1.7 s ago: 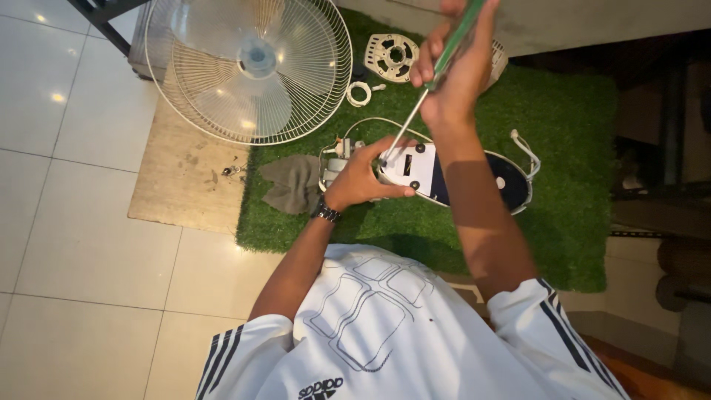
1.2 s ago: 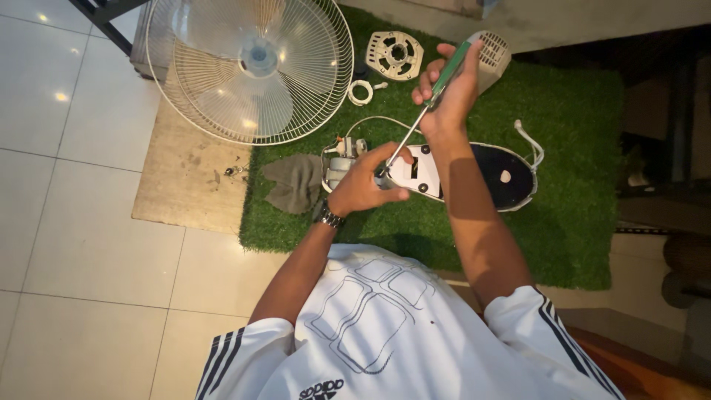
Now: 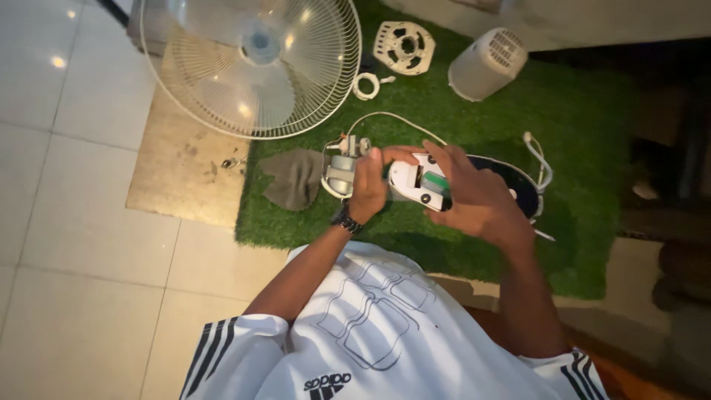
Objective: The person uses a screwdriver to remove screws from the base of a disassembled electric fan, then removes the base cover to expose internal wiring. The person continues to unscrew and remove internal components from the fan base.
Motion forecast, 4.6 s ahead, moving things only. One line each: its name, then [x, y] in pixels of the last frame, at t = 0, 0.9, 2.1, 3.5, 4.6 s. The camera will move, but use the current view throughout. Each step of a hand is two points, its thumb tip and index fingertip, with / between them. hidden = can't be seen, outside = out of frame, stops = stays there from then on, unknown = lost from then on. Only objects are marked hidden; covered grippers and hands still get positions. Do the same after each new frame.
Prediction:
green-handled screwdriver: [458, 191] [448, 183] [529, 163] [434, 137] [471, 120]
fan base with attached motor: [458, 187] [453, 185] [476, 193] [469, 191] [475, 192]
white slotted base cover: [416, 179] [420, 174] [437, 180] [428, 176] [434, 185]
left hand: [369, 147]/[408, 164] [244, 183]/[213, 166] [447, 201]/[454, 156] [439, 165]/[444, 152] [478, 143]/[487, 105]
right hand: [432, 219]/[431, 143] [432, 216]/[431, 148] [522, 127]/[514, 136] [455, 227]/[477, 155] [464, 228]/[478, 158]

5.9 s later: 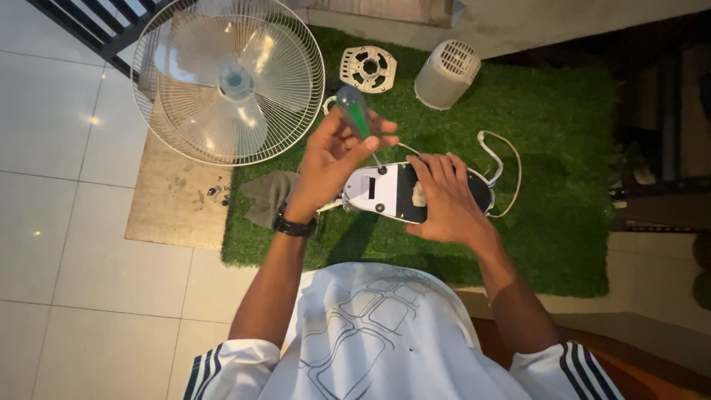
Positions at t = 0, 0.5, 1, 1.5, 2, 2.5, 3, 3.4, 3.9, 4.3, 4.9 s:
green-handled screwdriver: [360, 124] [331, 121] [379, 111] [391, 125] [404, 126] [385, 122] [401, 135] [390, 104] [393, 104] [389, 104] [398, 128]
left hand: [375, 143]/[375, 114] [339, 130]/[342, 105] [381, 132]/[393, 99] [405, 145]/[390, 119] [404, 143]/[411, 113] [410, 133]/[393, 104] [383, 125]/[408, 127] [411, 119]/[383, 98] [398, 119]/[389, 78] [396, 118]/[384, 80] [421, 142]/[396, 122]

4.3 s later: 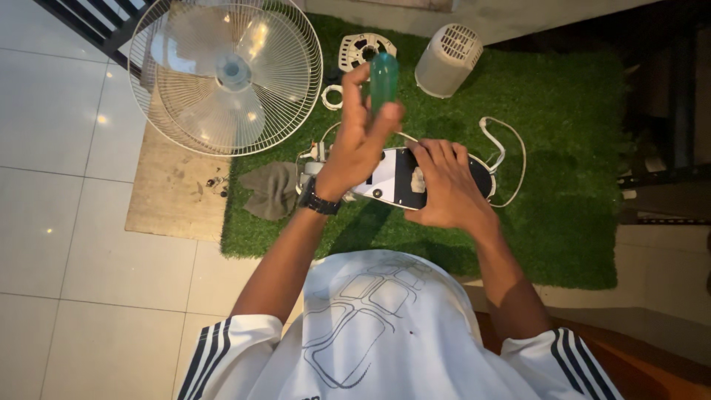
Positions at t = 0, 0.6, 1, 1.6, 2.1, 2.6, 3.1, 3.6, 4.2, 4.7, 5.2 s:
green-handled screwdriver: [383, 93] [393, 117] [385, 99] [393, 94] [393, 90] [388, 112] [367, 107] [386, 93] [352, 112] [335, 95] [391, 142]
black rubber foot with screw: [379, 154] [379, 154] [379, 154] [379, 154] [379, 154] [379, 154] [379, 154] [379, 154] [379, 154] [379, 154] [277, 172]
left hand: [390, 106]/[379, 69] [417, 132]/[391, 112] [373, 112]/[402, 87] [399, 109]/[393, 80] [397, 107]/[388, 78] [424, 111]/[406, 101] [402, 95]/[380, 81] [407, 107]/[394, 89] [384, 147]/[383, 154] [354, 120]/[366, 115] [381, 154]/[377, 143]

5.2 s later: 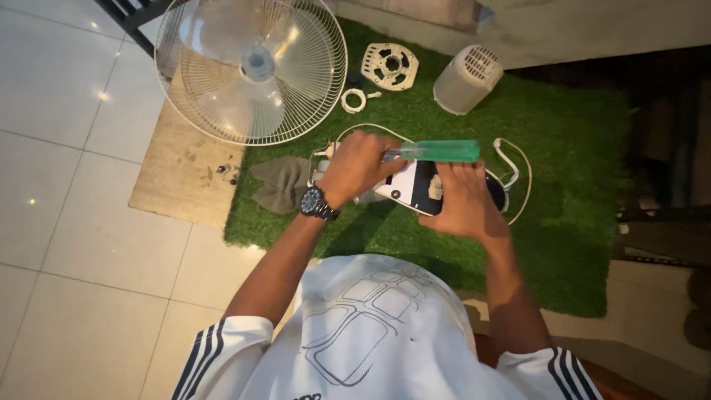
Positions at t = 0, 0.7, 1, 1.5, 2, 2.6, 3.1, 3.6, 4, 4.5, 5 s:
green-handled screwdriver: [417, 151] [212, 152] [216, 160] [272, 125] [382, 143] [385, 147] [417, 165] [404, 145] [411, 155] [422, 155] [419, 144]
white slotted base cover: [397, 183] [391, 172] [389, 173] [385, 175] [394, 180] [395, 182] [386, 169] [399, 184] [387, 171] [396, 175] [400, 182]
black rubber foot with screw: [317, 166] [225, 172] hidden hidden hidden hidden hidden hidden hidden hidden hidden
left hand: [406, 162]/[403, 151] [232, 165]/[226, 164] [233, 174]/[221, 171] [288, 154]/[291, 144] [388, 173]/[401, 159] [388, 177]/[399, 164] [403, 191]/[401, 184] [405, 170]/[412, 139] [423, 172]/[400, 147] [419, 169]/[425, 149] [415, 169]/[424, 128]

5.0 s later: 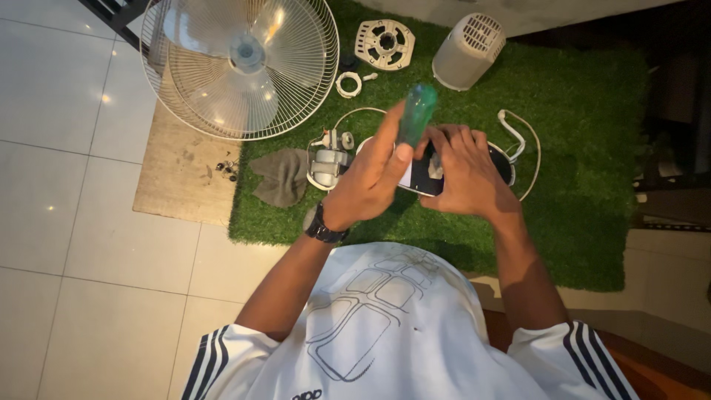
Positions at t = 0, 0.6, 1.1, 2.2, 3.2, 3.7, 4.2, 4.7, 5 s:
green-handled screwdriver: [413, 126] [425, 135] [391, 143] [408, 130] [412, 129] [416, 134] [409, 115] [414, 114] [413, 127]
white slotted base cover: [400, 167] [404, 169] [403, 171] [387, 154] [385, 152] [385, 154] [393, 158] [397, 161] [392, 162]
left hand: [411, 153]/[418, 108] [411, 140]/[424, 120] [434, 142]/[433, 110] [421, 147]/[397, 117] [421, 151]/[395, 117] [427, 153]/[415, 120] [409, 143]/[413, 115] [410, 143]/[420, 108] [430, 149]/[404, 112]

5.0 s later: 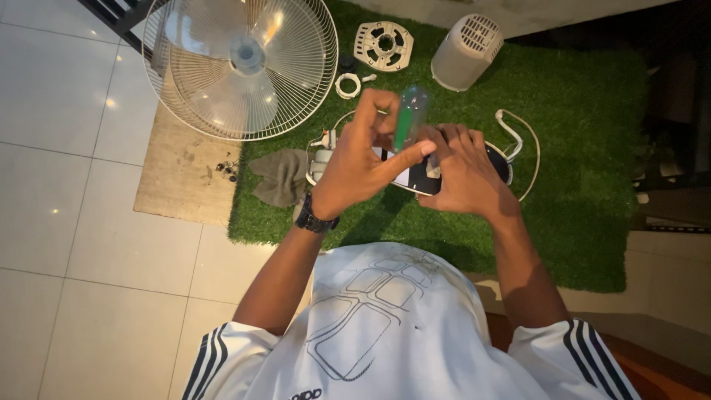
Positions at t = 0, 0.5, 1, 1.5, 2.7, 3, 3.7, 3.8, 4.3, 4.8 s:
green-handled screwdriver: [409, 126] [392, 151] [383, 176] [300, 151] [285, 176] [275, 182] [275, 182] [275, 182] hidden hidden
white slotted base cover: [390, 162] [399, 168] [387, 152] [384, 157] [380, 157] [380, 160] [388, 158] [389, 157] [332, 126] [323, 116]
black rubber foot with screw: hidden hidden hidden [316, 146] [227, 176] stops
left hand: [426, 148]/[400, 112] [401, 166]/[415, 129] [381, 184]/[392, 171] [326, 143]/[325, 137] [295, 170]/[271, 165] [369, 191]/[357, 161] [407, 181]/[367, 150] [408, 175]/[368, 142] [345, 130]/[321, 102] [307, 102]/[329, 106]

